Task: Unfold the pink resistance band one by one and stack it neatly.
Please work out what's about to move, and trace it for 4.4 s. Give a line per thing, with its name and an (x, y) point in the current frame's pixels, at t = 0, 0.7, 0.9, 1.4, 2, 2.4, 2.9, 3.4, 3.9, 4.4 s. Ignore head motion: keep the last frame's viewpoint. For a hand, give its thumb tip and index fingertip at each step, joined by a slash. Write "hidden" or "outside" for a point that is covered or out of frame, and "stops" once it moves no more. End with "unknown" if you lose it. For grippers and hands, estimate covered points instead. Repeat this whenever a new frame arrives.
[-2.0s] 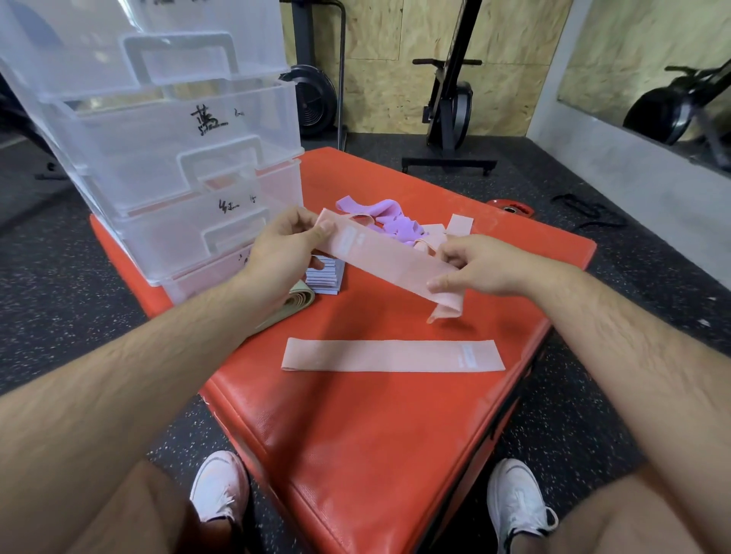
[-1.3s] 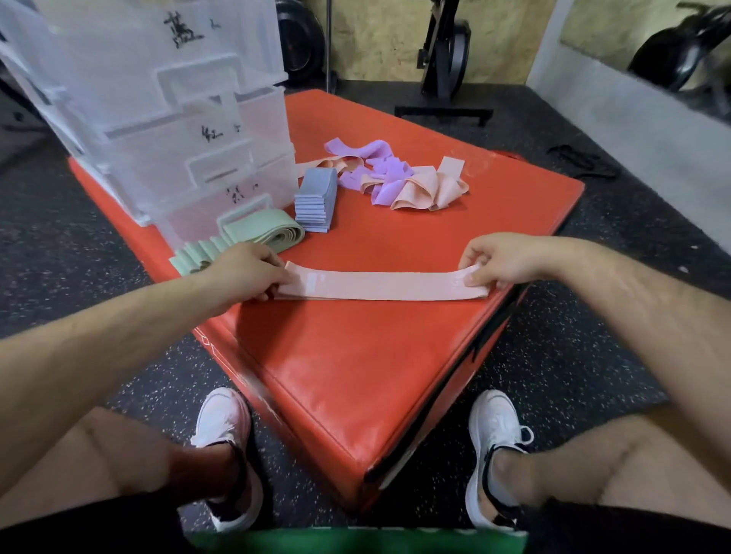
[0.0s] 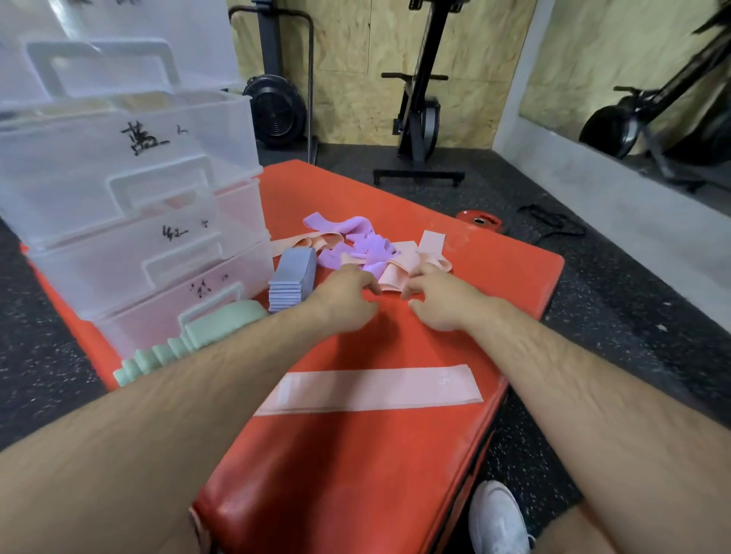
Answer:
pink resistance band: (396, 268) (396, 261) (393, 255) (345, 278) (316, 263) (326, 234) (338, 244) (365, 342) (361, 382) (364, 385)
left hand: (371, 300)/(379, 291) (391, 262)/(377, 252) (380, 243)/(389, 243) (345, 258)/(345, 255) (271, 240)/(274, 226) (265, 228)/(264, 216) (252, 227)/(247, 214) (257, 339)/(252, 326) (258, 379)/(254, 369) (257, 385)/(260, 386)
right hand: (412, 303)/(403, 302) (415, 268)/(402, 266) (410, 271)/(395, 267) (354, 275)/(334, 251) (354, 289)/(375, 290) (383, 233)/(384, 239) (418, 255)/(420, 264) (474, 340)/(463, 327) (462, 380)/(456, 377) (461, 380)/(457, 381)

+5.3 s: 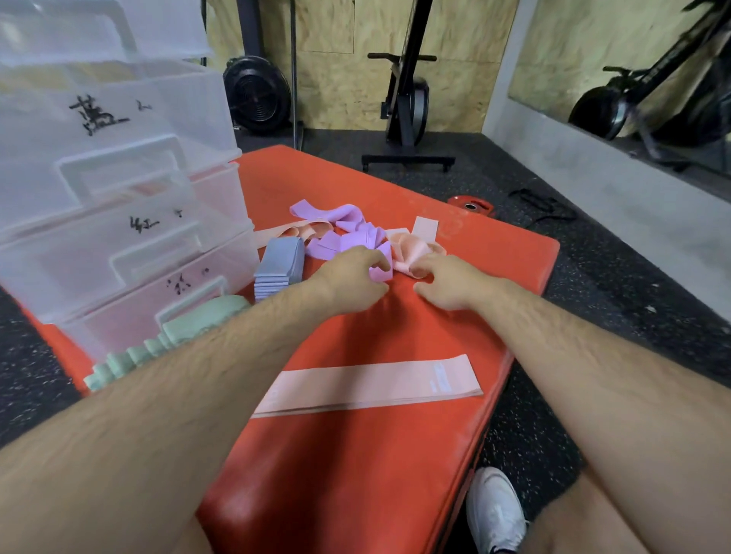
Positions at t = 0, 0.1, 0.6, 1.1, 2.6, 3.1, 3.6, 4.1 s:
pink resistance band: (413, 248) (411, 248) (415, 231) (399, 249) (325, 234) (353, 320) (355, 378) (358, 383)
left hand: (385, 284)/(386, 271) (382, 277)/(382, 266) (376, 253)/(381, 247) (386, 239)/(372, 211) (223, 182)/(227, 191) (229, 322)/(218, 322) (242, 386)/(230, 375) (275, 360)/(278, 357)
right hand: (418, 286)/(413, 279) (424, 277)/(419, 276) (448, 226)/(427, 210) (418, 234)/(400, 211) (393, 269)/(395, 269) (459, 316)/(448, 303) (453, 370)/(444, 359) (435, 335)/(433, 332)

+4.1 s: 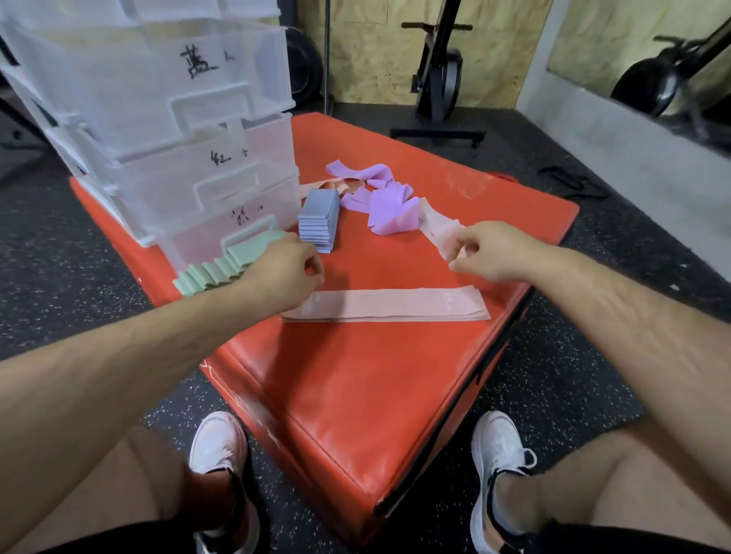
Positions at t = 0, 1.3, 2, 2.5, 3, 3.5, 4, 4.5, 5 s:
pink resistance band: (440, 227) (429, 203) (391, 224) (370, 222) (375, 208) (379, 285) (383, 301) stops
left hand: (317, 279)/(320, 277) (413, 188)/(403, 176) (362, 186)/(374, 177) (358, 172)/(355, 172) (302, 176)/(299, 180) (287, 276)/(277, 273) (294, 298)/(279, 285) (318, 261)/(310, 262) (340, 200)/(343, 196)
right hand: (452, 267)/(451, 265) (436, 176)/(427, 173) (378, 208)/(376, 179) (363, 193)/(368, 193) (418, 238)/(424, 225) (475, 283)/(467, 269) (469, 300)/(463, 297) (419, 253)/(434, 261) (367, 196)/(355, 197)

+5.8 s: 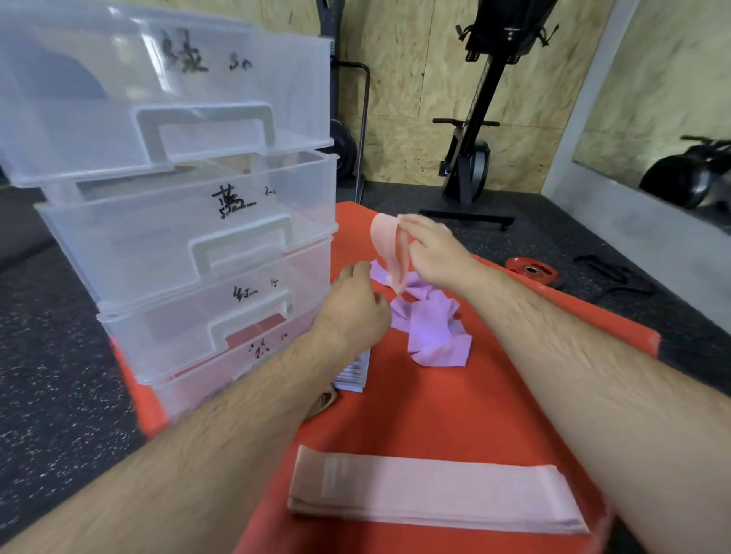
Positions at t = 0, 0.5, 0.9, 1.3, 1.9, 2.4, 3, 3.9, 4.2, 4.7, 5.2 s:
pink resistance band: hidden hidden hidden hidden hidden hidden hidden (449, 518) (455, 519) (503, 537) (470, 547)
pink resistance band: (389, 246) (484, 295) (472, 331) (464, 429) (432, 395) (439, 420) (437, 492) (452, 498) (458, 499) (511, 514) (473, 523)
left hand: (372, 296)/(367, 266) (483, 347)/(462, 261) (431, 356)/(432, 320) (417, 362)/(438, 340) (384, 344)/(392, 340) (324, 384)/(328, 376) (316, 470)/(324, 465) (433, 553)/(430, 503) (438, 550)/(438, 504) (473, 528)/(480, 519) (371, 495)/(385, 490)
right hand: (415, 239)/(399, 229) (502, 278)/(485, 241) (497, 341)/(485, 300) (503, 339)/(509, 357) (435, 399)/(446, 390) (548, 436)/(543, 418) (567, 496)/(542, 474) (560, 507)/(561, 493) (557, 502)/(551, 492) (631, 484)/(618, 475) (499, 475)/(508, 472)

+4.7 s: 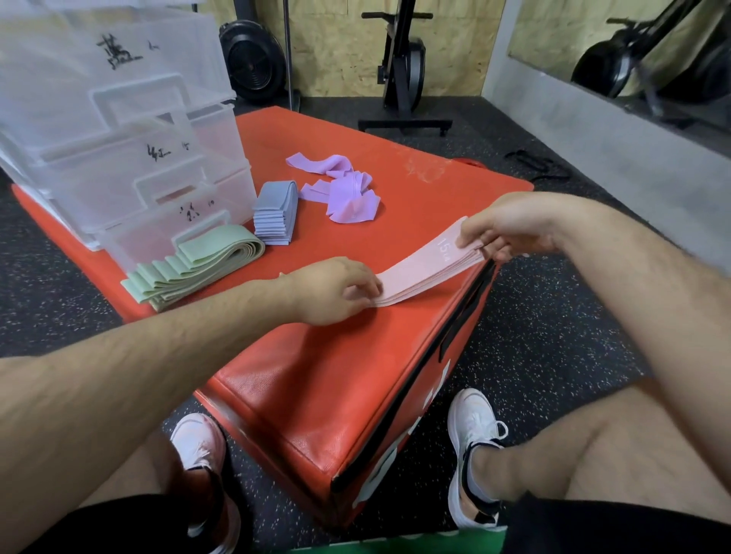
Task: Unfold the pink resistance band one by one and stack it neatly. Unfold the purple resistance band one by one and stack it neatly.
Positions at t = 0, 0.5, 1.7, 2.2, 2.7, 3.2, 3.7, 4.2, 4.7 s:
pink resistance band: (386, 303) (359, 304) (332, 305) (326, 254) (319, 219) (322, 241) (321, 250) stops
pink resistance band: (388, 286) (354, 285) (307, 283) (302, 222) (292, 174) (297, 189) (299, 201) (289, 193) (294, 200)
pile of purple resistance bands: (343, 190) (343, 190) (343, 190) (343, 190) (343, 190) (330, 180) (339, 177) stops
left hand: (366, 302)/(373, 299) (288, 284)/(303, 290) (306, 288)/(302, 281) (318, 260)/(314, 244) (321, 229)/(316, 219) (315, 206)/(314, 207) (326, 209)/(322, 210) (316, 202)/(316, 205) (321, 205)/(319, 207)
right hand: (460, 249)/(458, 251) (372, 254)/(377, 250) (356, 295)/(365, 282) (338, 219)/(322, 205) (324, 194)/(307, 187) (342, 210)/(334, 187) (378, 190)/(380, 184) (339, 200)/(339, 158) (371, 184)/(350, 184)

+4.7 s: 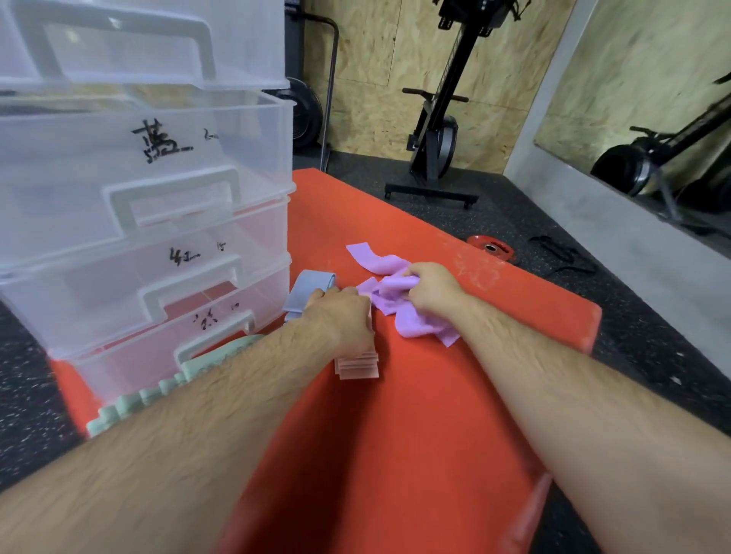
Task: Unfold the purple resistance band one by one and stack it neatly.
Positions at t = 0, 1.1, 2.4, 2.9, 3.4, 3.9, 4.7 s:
pink resistance band: (358, 356) (361, 377) stops
purple resistance band: hidden (426, 336) (444, 333) (440, 326) (435, 326) (423, 297) (392, 325)
pile of purple resistance bands: (402, 295) (442, 389) stops
left hand: (367, 318)/(362, 315) (403, 343)/(406, 326) (477, 293)/(467, 254) (442, 272)/(439, 280) (456, 267)/(455, 264) (407, 233)/(405, 241) (276, 291)/(272, 297)
right hand: (424, 292)/(399, 287) (435, 348)/(429, 323) (476, 272)/(466, 266) (475, 262)/(468, 264) (460, 282)/(456, 273) (414, 308)/(421, 300) (492, 341)/(491, 337)

